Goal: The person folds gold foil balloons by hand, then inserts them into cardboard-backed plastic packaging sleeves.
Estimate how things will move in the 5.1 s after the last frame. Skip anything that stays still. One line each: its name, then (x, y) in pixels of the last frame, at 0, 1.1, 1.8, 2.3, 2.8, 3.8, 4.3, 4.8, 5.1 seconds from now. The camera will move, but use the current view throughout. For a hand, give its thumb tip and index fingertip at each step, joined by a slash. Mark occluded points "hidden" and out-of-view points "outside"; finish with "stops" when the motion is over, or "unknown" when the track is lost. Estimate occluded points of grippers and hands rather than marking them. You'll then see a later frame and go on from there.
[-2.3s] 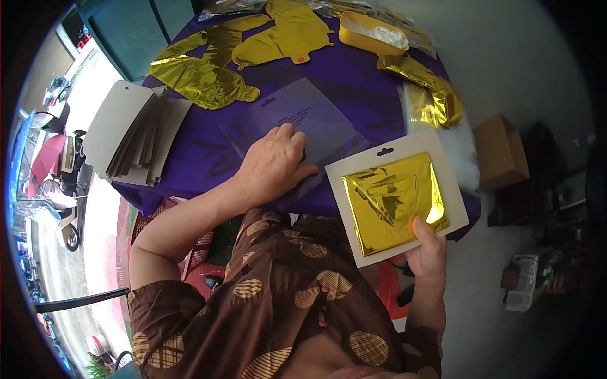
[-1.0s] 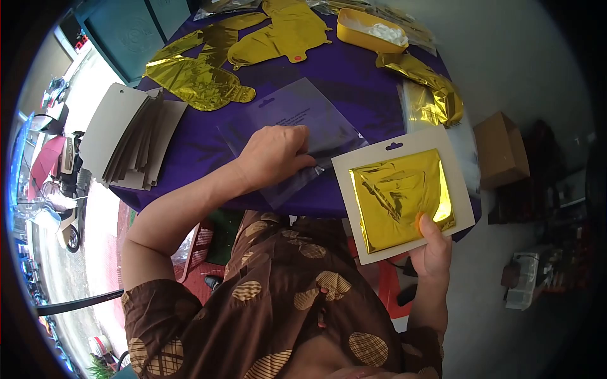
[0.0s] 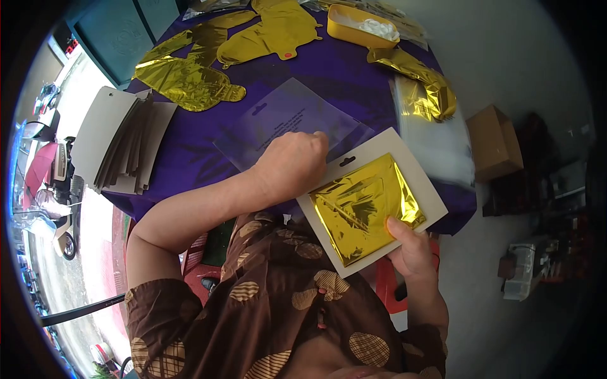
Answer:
cardboard backing card with folded gold foil balloon: (368, 206) (351, 214) (341, 211) (339, 207) (339, 210) (296, 255) (299, 262) (303, 250) (310, 196)
clear plastic packaging sleeve: (288, 138) (292, 141) (297, 145) (312, 140) (322, 145) (303, 191) (308, 225) (308, 235) (310, 186)
left hand: (318, 157)/(308, 153) (325, 166)/(314, 160) (326, 183)/(319, 169) (298, 188)/(294, 178) (278, 207)/(274, 188) (265, 223)/(275, 212) (269, 252)/(279, 239) (266, 282)/(272, 280) (267, 224)/(284, 228)
right hand: (391, 219)/(386, 193) (377, 221)/(365, 200) (368, 220)/(355, 201) (364, 222)/(353, 202) (360, 229)/(356, 203) (371, 210)/(345, 205) (350, 248)/(342, 230) (341, 274)/(333, 262) (410, 219)/(358, 223)

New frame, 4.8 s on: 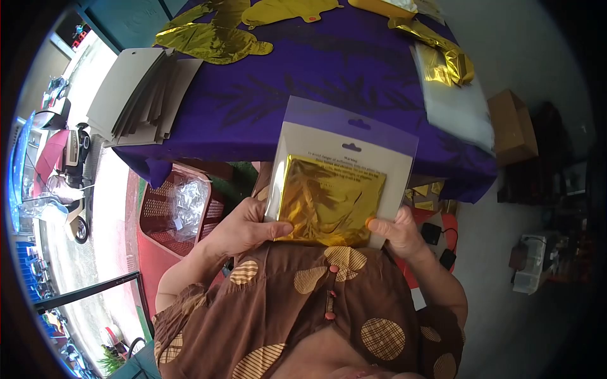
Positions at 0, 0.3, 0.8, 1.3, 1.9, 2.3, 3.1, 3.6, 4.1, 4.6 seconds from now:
cardboard backing card with folded gold foil balloon: (334, 193) (344, 129) (337, 131) (338, 128) (340, 127) (343, 126) (340, 127) (340, 127) (340, 123) (338, 121)
clear plastic packaging sleeve: (339, 177) (345, 118) (337, 123) stops
left hand: (294, 226)/(300, 226) (301, 153)/(316, 163) (302, 154)/(309, 169) (327, 183)/(328, 136) (340, 180)/(346, 135) (341, 174)/(351, 136) (339, 179)/(348, 141) (341, 173)/(357, 138) (342, 164)/(355, 130) (346, 168)/(360, 127)
right hand: (372, 223)/(363, 211) (441, 162)/(392, 162) (368, 173)/(349, 176) (363, 166)/(342, 169) (360, 172)/(343, 179) (367, 173)/(350, 171) (342, 171)/(330, 173) (338, 182)/(334, 183) (345, 168)/(335, 184) (349, 165)/(336, 182)

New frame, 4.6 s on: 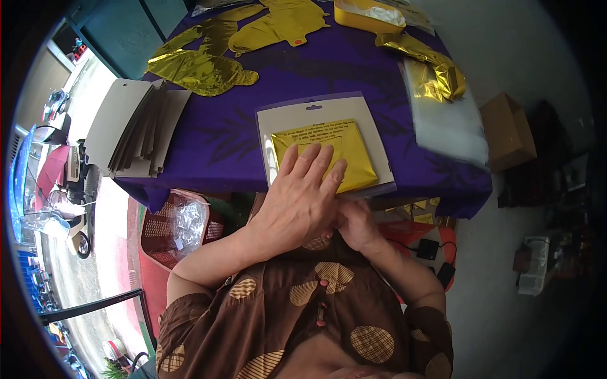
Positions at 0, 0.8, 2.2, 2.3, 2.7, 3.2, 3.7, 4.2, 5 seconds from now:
cardboard backing card with folded gold foil balloon: (322, 154) (318, 154) (358, 156) (353, 157) (349, 158) (352, 160) (355, 159) (354, 162) (337, 155)
clear plastic packaging sleeve: (322, 153) (318, 153) (356, 154) (351, 155) (347, 156) (350, 158) (354, 158) (353, 161) (337, 155)
left hand: (330, 202)/(342, 162) (328, 195)/(345, 157) (320, 102)/(314, 105) (320, 96)/(316, 98) (317, 93)/(318, 98) (321, 94)/(312, 99) (296, 134)/(296, 142) (299, 130)/(290, 138) (347, 211)/(354, 157)
right hand: (336, 197)/(323, 214) (330, 205)/(319, 222) (395, 185)/(380, 190) (394, 181)/(377, 186) (389, 184)/(376, 189) (395, 185)/(381, 188) (397, 184)/(383, 182) (393, 190)/(376, 195) (353, 200)/(341, 213)

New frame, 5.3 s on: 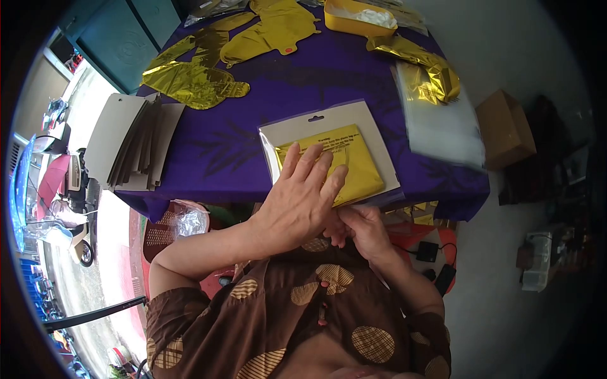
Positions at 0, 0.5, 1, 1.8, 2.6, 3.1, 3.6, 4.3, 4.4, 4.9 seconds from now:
cardboard backing card with folded gold foil balloon: (329, 163) (330, 162) (327, 163) (328, 162) (322, 160) (306, 105) stops
clear plastic packaging sleeve: (329, 163) (330, 163) (327, 165) (328, 164) (323, 162) (307, 109) stops
left hand: (330, 212)/(344, 167) (326, 203)/(339, 159) (301, 232)/(299, 197) (288, 222)/(291, 227) (283, 209)/(300, 226) (266, 128)/(280, 152) (289, 223)/(294, 212) (297, 224)/(300, 216) (299, 218)/(302, 211) (288, 215)/(292, 208)
right hand: (344, 207)/(329, 219) (340, 211)/(328, 223) (341, 208)/(321, 221) (312, 206)/(300, 217) (360, 204)/(341, 219) (360, 222)/(352, 222) (431, 169)/(421, 170) (432, 163)/(420, 172) (430, 166)/(420, 172) (424, 166)/(415, 168)

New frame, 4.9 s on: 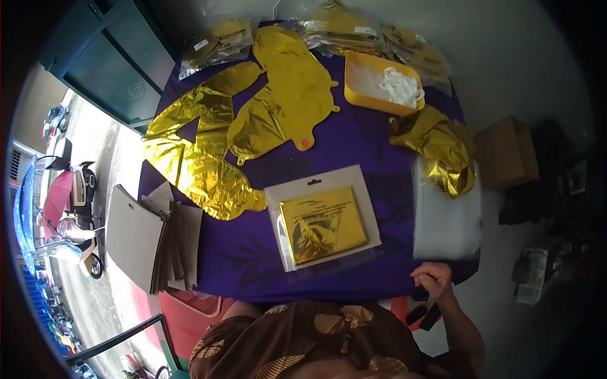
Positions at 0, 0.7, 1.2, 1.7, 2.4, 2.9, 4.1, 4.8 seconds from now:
thin white plastic straw: hidden hidden hidden hidden hidden (395, 271) (377, 245) (371, 246)
left hand: (301, 269)/(304, 262) (304, 293)/(305, 282) (285, 333)/(286, 313) (284, 308)/(283, 287) (287, 297)/(287, 278) (348, 256)/(351, 244) (356, 239)/(378, 218) (351, 240)/(375, 221)
right hand: (421, 275)/(413, 277) (429, 275)/(420, 276) (450, 133)/(447, 130) (423, 88)/(422, 82) (404, 79)/(404, 76) (407, 284)/(412, 292) (389, 268)/(385, 258) (380, 271)/(375, 261)

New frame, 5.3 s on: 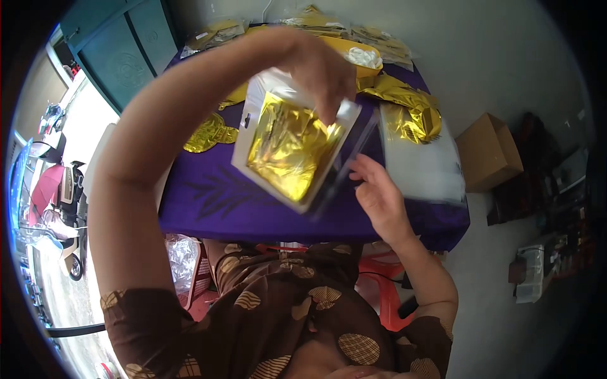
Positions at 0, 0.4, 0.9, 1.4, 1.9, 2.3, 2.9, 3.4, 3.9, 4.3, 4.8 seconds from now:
cardboard backing card with folded gold foil balloon: (290, 144) (291, 183) (297, 202) (293, 212) (295, 214) (286, 198) (286, 210) (283, 238) (284, 221) (305, 225) (504, 158)
clear plastic packaging sleeve: (295, 147) (293, 179) (294, 198) (290, 207) (292, 209) (281, 193) (281, 209) (277, 239) (281, 222) (304, 225) (504, 158)
left hand: (327, 123)/(327, 114) (276, 129)/(277, 124) (256, 159)/(260, 158) (264, 170)/(273, 151) (263, 171)/(273, 153) (229, 165)/(239, 149) (230, 171)/(241, 157) (235, 201)/(238, 195) (239, 187)/(246, 157) (248, 186)/(258, 151) (241, 169)/(252, 166)
right hand: (357, 188)/(357, 160) (358, 174)/(349, 177) (338, 173)/(337, 178) (276, 149)/(273, 144) (284, 134)/(286, 137) (451, 110)/(445, 110) (337, 180)/(320, 169) (351, 204)/(345, 209) (380, 154)/(369, 167) (363, 216)/(369, 219) (511, 188)/(501, 188)

